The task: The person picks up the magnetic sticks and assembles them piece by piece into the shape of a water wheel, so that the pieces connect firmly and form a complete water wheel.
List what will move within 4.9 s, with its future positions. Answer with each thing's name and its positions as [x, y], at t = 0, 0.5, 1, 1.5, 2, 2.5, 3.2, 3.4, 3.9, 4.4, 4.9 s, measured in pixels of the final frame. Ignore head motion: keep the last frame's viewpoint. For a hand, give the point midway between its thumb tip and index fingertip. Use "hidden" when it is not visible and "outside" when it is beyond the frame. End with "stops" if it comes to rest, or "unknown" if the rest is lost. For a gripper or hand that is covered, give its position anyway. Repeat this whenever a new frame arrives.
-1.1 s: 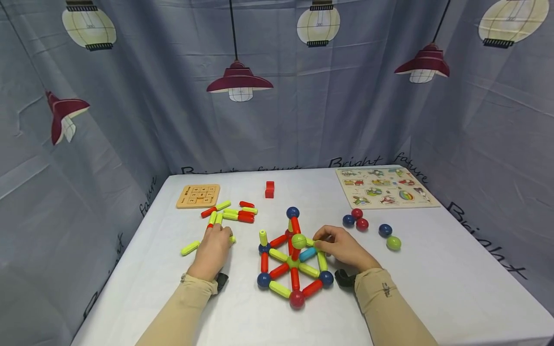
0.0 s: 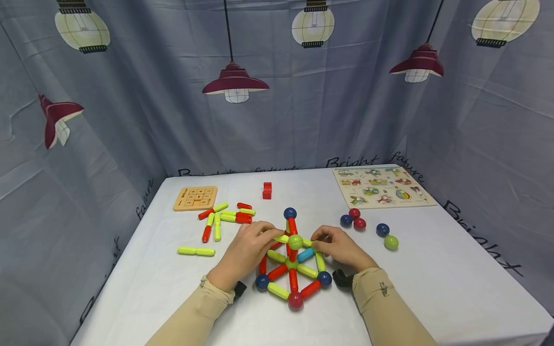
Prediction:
magnetic stick-and-ball wheel: [293, 263] [292, 264] [292, 264] [290, 264] [289, 268] [285, 272] stops
yellow magnetic stick: [261, 239] [261, 239] [261, 239] [269, 233] [279, 231] hidden hidden hidden hidden hidden hidden
green magnetic ball: [391, 243] [391, 243] [391, 243] [391, 243] [391, 243] [375, 240] [352, 236] [309, 210] [281, 222] stops
left hand: [284, 241] [282, 240] [278, 238] [263, 256] stops

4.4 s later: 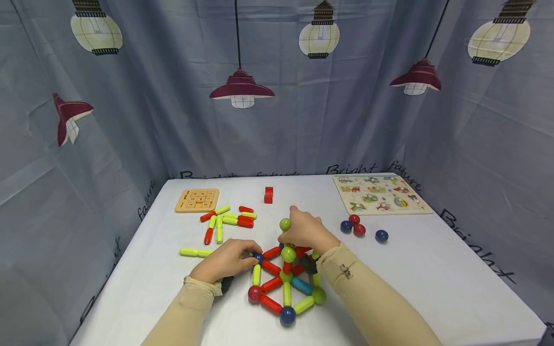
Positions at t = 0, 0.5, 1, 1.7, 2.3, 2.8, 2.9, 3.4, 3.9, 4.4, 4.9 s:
yellow magnetic stick: [219, 235] [219, 235] [219, 235] [227, 236] [249, 232] [258, 247] [258, 247] [258, 248] [258, 248] [258, 248] hidden
yellow magnetic stick: [205, 253] [205, 253] [205, 253] [205, 253] [205, 253] [205, 253] [205, 253] [221, 248] [235, 243] [256, 231] [276, 243]
left hand: [265, 260] [265, 260] [263, 253] [235, 239] [256, 234] [266, 249] [267, 248] [223, 248] [239, 245] [260, 235] [277, 246]
right hand: [291, 224] [293, 218] [329, 235] [318, 256] stops

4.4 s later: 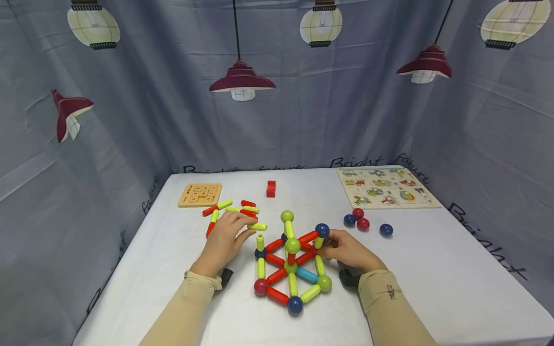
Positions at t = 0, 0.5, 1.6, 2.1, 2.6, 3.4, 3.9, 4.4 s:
yellow magnetic stick: [289, 230] [289, 230] [307, 240] stops
green magnetic ball: [287, 217] [287, 217] [319, 230] [318, 235] stops
yellow magnetic stick: [260, 242] hidden [284, 233] hidden hidden hidden hidden hidden
yellow magnetic stick: [257, 227] [276, 239] [289, 235] stops
blue magnetic ball: [386, 231] [386, 231] [386, 231] [386, 230] [355, 233] [283, 221] stops
left hand: [261, 230] [278, 241] [266, 260] [265, 256] stops
right hand: [322, 250] [321, 250] [327, 248] [399, 228] [358, 230] [288, 221] [289, 218] [323, 253]

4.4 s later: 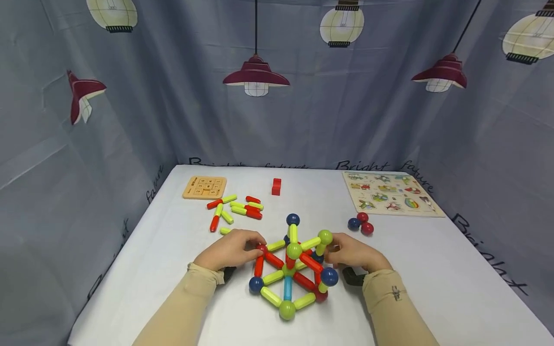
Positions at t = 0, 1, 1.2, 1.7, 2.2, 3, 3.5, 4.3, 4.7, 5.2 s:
yellow magnetic stick: [321, 248] [321, 248] [321, 248] [321, 248] [321, 248] [321, 248] [321, 248] [328, 249] [333, 271] [322, 294]
yellow magnetic stick: [310, 243] [310, 243] [310, 243] [310, 243] [310, 243] [310, 243] [310, 243] [316, 243] [319, 256] [309, 270]
green magnetic ball: [325, 237] [325, 237] [325, 237] [325, 237] [325, 237] [325, 237] [325, 237] [332, 239] [339, 261] [328, 284]
yellow magnetic stick: hidden hidden hidden hidden hidden hidden hidden hidden [318, 239] [321, 256]
yellow magnetic stick: [293, 234] [293, 234] [293, 234] [293, 234] [293, 234] [293, 234] [293, 234] [300, 233] [311, 239] [309, 251]
blue magnetic ball: [293, 220] [293, 220] [293, 220] [293, 220] [293, 220] [293, 220] [293, 220] [302, 218] [321, 229] [325, 245]
yellow magnetic stick: [226, 231] [243, 232] [245, 231] [261, 238] [263, 240] hidden hidden [270, 236] [286, 230] hidden
yellow magnetic stick: [227, 217] [227, 217] [227, 217] [227, 217] [227, 217] [278, 238] [284, 240] [285, 238] [294, 236] [294, 241]
left hand: [270, 252] [249, 232] [252, 234] [267, 240] unknown
right hand: [327, 254] [321, 255] [321, 256] [321, 256] [323, 254] [323, 254] [323, 253] [329, 258] [326, 248] [364, 224]

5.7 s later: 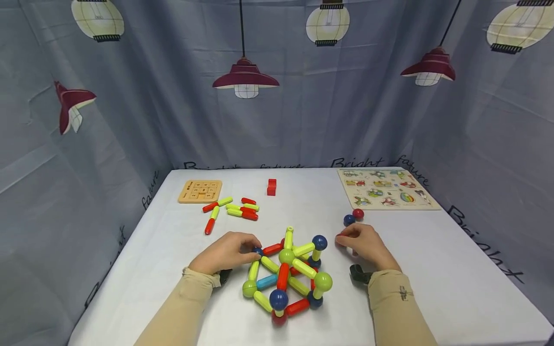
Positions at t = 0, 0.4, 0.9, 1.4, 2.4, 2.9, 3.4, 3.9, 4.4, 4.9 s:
magnetic stick-and-ball wheel: [286, 273] [286, 273] [286, 273] [286, 273] [287, 269] [289, 264] [291, 258] [292, 254] stops
yellow magnetic stick: [319, 292] [319, 292] [319, 292] [319, 292] [319, 292] [314, 290] [295, 288] [277, 278] [277, 277] [272, 272]
yellow magnetic stick: [305, 268] [305, 268] [305, 268] [305, 268] [305, 268] [303, 261] [294, 255] [286, 249] [286, 248] [284, 244]
green magnetic ball: [323, 282] [323, 282] [323, 282] [323, 282] [323, 282] [317, 277] [296, 276] [279, 266] [278, 265] [273, 260]
yellow magnetic stick: [316, 254] [316, 254] [316, 254] [316, 254] [316, 254] [321, 254] [323, 265] [314, 274] stops
blue magnetic ball: [319, 242] [319, 242] [319, 242] [319, 242] [319, 242] [324, 242] [326, 254] [319, 263] [318, 262] [313, 261]
yellow magnetic stick: hidden hidden hidden hidden hidden [297, 230] [314, 235] [322, 243] stops
yellow magnetic stick: [288, 239] [288, 239] [288, 239] [288, 239] [288, 239] [294, 233] [305, 230] [310, 232] stops
red magnetic ball: [332, 219] [304, 216] [291, 223] [291, 223] [291, 223] [298, 219] [317, 222] [327, 231] stops
left hand: [266, 255] [266, 256] [266, 255] [266, 256] [268, 251] [269, 260] [266, 257] [263, 251] [262, 252] [242, 228]
right hand: [347, 236] [311, 216] [297, 222] [292, 240] [322, 238] [322, 226] [319, 240] [325, 249] stops

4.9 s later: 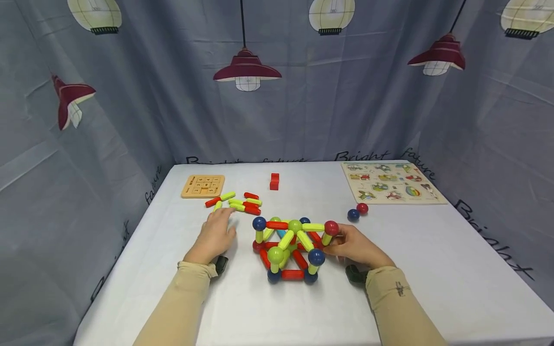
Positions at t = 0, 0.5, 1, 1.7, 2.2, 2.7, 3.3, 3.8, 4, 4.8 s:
red magnetic stick: [221, 223] [231, 225] [240, 231] [264, 238] [268, 244] [266, 239] stops
yellow magnetic stick: [217, 206] [217, 206] [217, 206] [217, 206] [217, 206] [231, 219] [243, 231] [287, 247] [296, 255] [294, 256]
left hand: [244, 223] [239, 226] [246, 231] [272, 243] [275, 241] [239, 220] [247, 228] [294, 251] [299, 256] [281, 226]

